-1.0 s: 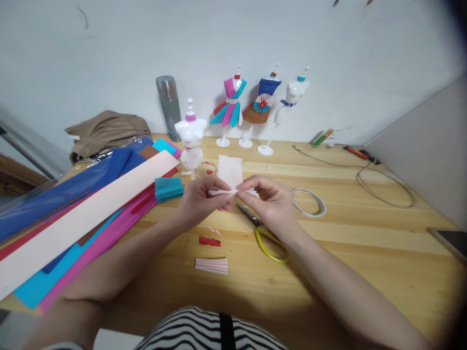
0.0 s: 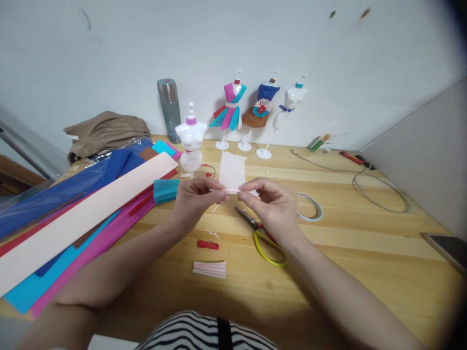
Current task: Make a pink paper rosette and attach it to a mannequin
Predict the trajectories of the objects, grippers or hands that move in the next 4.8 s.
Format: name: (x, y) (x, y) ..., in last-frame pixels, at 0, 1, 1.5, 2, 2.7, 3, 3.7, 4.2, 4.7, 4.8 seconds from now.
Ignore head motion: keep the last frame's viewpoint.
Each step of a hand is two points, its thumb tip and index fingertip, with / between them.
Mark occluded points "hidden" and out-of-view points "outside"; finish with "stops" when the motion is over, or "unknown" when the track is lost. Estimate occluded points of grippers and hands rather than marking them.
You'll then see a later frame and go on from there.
pale pink pleated paper piece: (232, 177) (229, 178) (230, 181) (228, 180) (228, 184) stops
left hand: (229, 192)/(221, 191) (220, 189)/(223, 193) (226, 192)/(222, 193) (221, 189)/(227, 187) (221, 191)/(220, 191) (224, 192)/(221, 191) (222, 191)/(222, 191) (218, 187)/(226, 186) stops
right hand: (238, 193)/(241, 193) (238, 191)/(235, 194) (235, 194)/(239, 194) (236, 191)/(231, 188) (235, 192)/(236, 193) (235, 192)/(239, 193) (235, 191)/(238, 192) (235, 190)/(228, 187) (236, 190)/(231, 192) (236, 191)/(232, 193)

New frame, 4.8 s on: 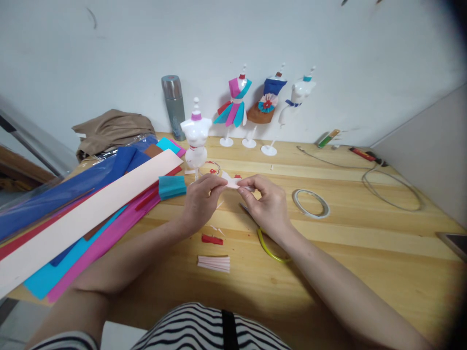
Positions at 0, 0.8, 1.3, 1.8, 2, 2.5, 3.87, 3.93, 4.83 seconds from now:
pale pink pleated paper piece: (232, 183) (233, 184) (233, 185) (233, 186) (233, 187) (232, 181) (226, 200) (225, 203) (226, 212)
scissors with yellow and red handles: (262, 233) (262, 233) (262, 233) (262, 233) (262, 233) (262, 233) (262, 233) (262, 233) (272, 234)
left hand: (222, 183)/(226, 188) (227, 187)/(224, 188) (225, 186)/(230, 183) (224, 184)/(227, 187) (226, 185)/(226, 187) (233, 190)/(229, 180) (229, 197)/(221, 204) (230, 199)/(221, 205) (229, 208)/(223, 216)
right hand: (241, 187)/(237, 189) (238, 188)/(244, 191) (239, 188)/(235, 184) (241, 187)/(236, 189) (239, 187)/(238, 190) (240, 186)/(242, 187) (258, 215)/(261, 215) (264, 225)/(260, 219) (279, 252)/(256, 222)

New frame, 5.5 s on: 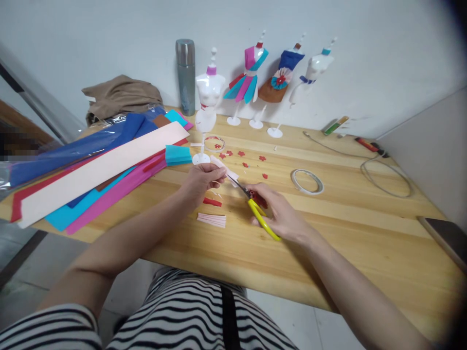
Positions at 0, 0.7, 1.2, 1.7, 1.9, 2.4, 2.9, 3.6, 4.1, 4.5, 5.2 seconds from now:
pale pink pleated paper piece: (227, 171) (228, 172) (227, 172) (228, 173) (228, 173) (230, 174) (233, 175) (230, 179) (232, 184) (235, 188) (238, 198)
left hand: (228, 170)/(223, 176) (231, 173)/(226, 176) (228, 172)/(226, 176) (230, 171)/(226, 177) (230, 171)/(225, 177) (232, 172)/(226, 179) (238, 180)/(234, 184) (233, 178)/(228, 183) (236, 185)/(230, 189) (238, 195)/(234, 191) (242, 205)/(236, 200)
right hand: (243, 219)/(241, 193) (242, 210)/(242, 192) (246, 206)/(243, 190) (245, 204)/(242, 190) (247, 203)/(243, 191) (254, 200)/(252, 184) (240, 188)/(239, 183) (240, 191)/(235, 189) (231, 190)/(231, 195) (234, 191)/(236, 198) (239, 203)/(238, 211)

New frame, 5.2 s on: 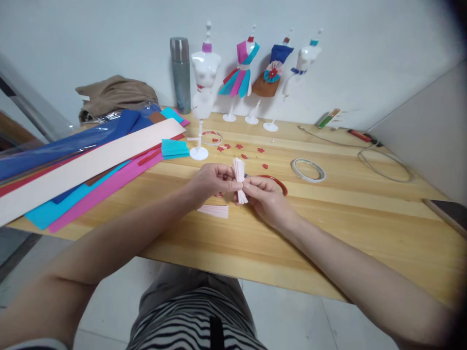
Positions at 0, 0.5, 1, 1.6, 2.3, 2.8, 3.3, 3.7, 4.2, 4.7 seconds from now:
pale pink pleated paper piece: (240, 181) (240, 184) (236, 177) (234, 175) (238, 203) (236, 222) (234, 229) (235, 225) (250, 186) (251, 181)
left hand: (245, 187)/(238, 185) (250, 192)/(244, 192) (245, 178)/(235, 186) (244, 187)/(237, 187) (240, 215)/(235, 215) (238, 231)/(229, 233) (232, 233)/(228, 233) (234, 233)/(226, 231) (249, 187)/(246, 179) (232, 180)/(232, 184)
right hand: (241, 184)/(240, 195) (243, 188)/(240, 196) (236, 192)/(240, 185) (236, 188)/(240, 196) (240, 213)/(227, 179) (241, 231)/(228, 219) (234, 232)/(237, 228) (239, 220)/(241, 224) (250, 189)/(253, 191) (249, 187)/(249, 185)

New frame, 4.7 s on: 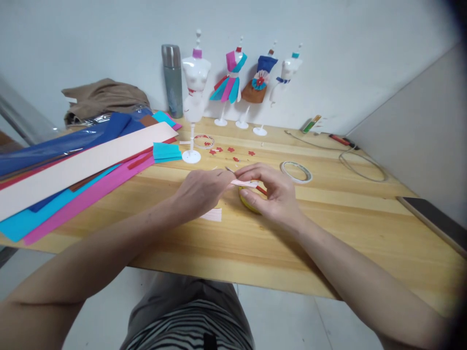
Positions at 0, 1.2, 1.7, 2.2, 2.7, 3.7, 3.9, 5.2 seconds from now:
pale pink pleated paper piece: (243, 183) (233, 185) (228, 188) (228, 184) (232, 184) (237, 192) (233, 189) (219, 162)
left hand: (225, 183)/(225, 186) (228, 191)/(230, 185) (219, 186)/(217, 191) (215, 182)/(212, 189) (221, 179)/(216, 187) unknown
right hand: (241, 189)/(241, 187) (237, 188)/(236, 194) (231, 189)/(231, 193) (234, 187)/(232, 194) (231, 192)/(231, 176) (233, 191)/(236, 198) (232, 189)/(234, 195) (243, 196)/(237, 188)

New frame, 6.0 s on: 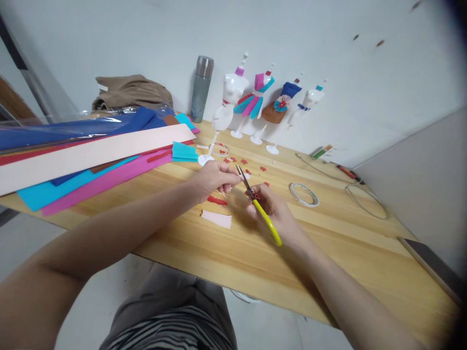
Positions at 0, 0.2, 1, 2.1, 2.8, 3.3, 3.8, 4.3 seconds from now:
pale pink pleated paper piece: (239, 178) (238, 179) (245, 184) (247, 205) (253, 197) (255, 198) (244, 182) (241, 173)
scissors with yellow and red handles: (258, 203) (257, 204) (260, 204) (270, 204) (270, 204) (270, 204) (262, 205) (270, 185)
left hand: (239, 182)/(240, 182) (239, 182)/(238, 184) (251, 176)/(241, 183) (259, 174)/(266, 189) (254, 201)/(247, 204) (253, 199)/(238, 206) (246, 184)/(232, 195) (241, 176)/(242, 184)
right hand: (240, 209)/(250, 202) (240, 208)/(250, 203) (259, 196)/(256, 187) (249, 205)/(244, 193) (258, 199)/(257, 185) (261, 197)/(256, 186) (267, 209)/(257, 196) (266, 198)/(260, 180)

